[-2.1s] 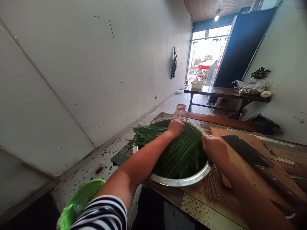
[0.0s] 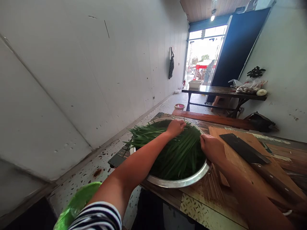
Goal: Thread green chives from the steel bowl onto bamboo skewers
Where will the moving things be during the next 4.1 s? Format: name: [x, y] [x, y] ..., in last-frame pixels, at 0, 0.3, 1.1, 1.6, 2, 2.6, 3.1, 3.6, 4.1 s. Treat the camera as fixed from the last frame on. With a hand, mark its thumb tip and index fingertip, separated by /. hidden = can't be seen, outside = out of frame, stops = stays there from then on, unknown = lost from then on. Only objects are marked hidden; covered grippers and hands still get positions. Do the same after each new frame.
left hand: [185, 124]/[186, 128] [185, 125]/[186, 128] [189, 128]/[192, 129] [181, 131]/[182, 130] [183, 127]/[182, 128] [185, 125]/[186, 125] stops

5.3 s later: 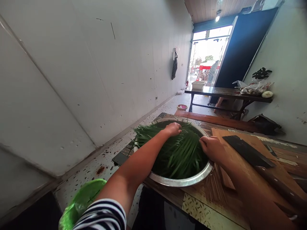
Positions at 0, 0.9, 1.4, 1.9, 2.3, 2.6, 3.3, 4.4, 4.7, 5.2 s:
steel bowl of chives: [174, 153] [175, 168] stops
bamboo skewer threaded with chives: [191, 144] [195, 153] [195, 153] [196, 153] stops
left hand: [181, 132]/[182, 130] [191, 138]/[190, 139] [188, 136]/[190, 138] [190, 137]/[191, 138] [190, 137]/[192, 138] [193, 140]/[197, 140] [190, 142]/[191, 141] [191, 135]/[191, 136] stops
right hand: [201, 141]/[201, 145] [210, 152]/[212, 159] [210, 152]/[211, 158] stops

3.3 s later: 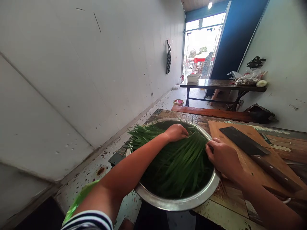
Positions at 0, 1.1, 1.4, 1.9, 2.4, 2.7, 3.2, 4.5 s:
left hand: [187, 137]/[188, 136] [188, 130]/[188, 131] [188, 130]/[189, 131] [188, 129]/[188, 131] [188, 130]/[188, 132] [189, 131]/[189, 132] [188, 131]/[188, 132] [187, 136]/[191, 136]
right hand: [207, 145]/[209, 150] [207, 145]/[208, 149] [207, 145]/[208, 149] [207, 144]/[208, 148] [207, 144]/[208, 148] [207, 144]/[208, 148] [207, 144]/[208, 148] [209, 142]/[208, 143]

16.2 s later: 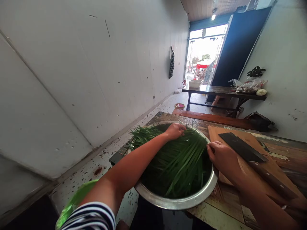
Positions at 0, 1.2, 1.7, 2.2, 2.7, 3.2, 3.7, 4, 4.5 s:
left hand: [183, 131]/[186, 131] [187, 134]/[191, 132] [189, 134]/[190, 132] [189, 134]/[190, 133] [189, 134]/[190, 132] [189, 134]/[190, 133] [190, 134]/[190, 133] [190, 134]/[191, 133] [192, 129]/[194, 131]

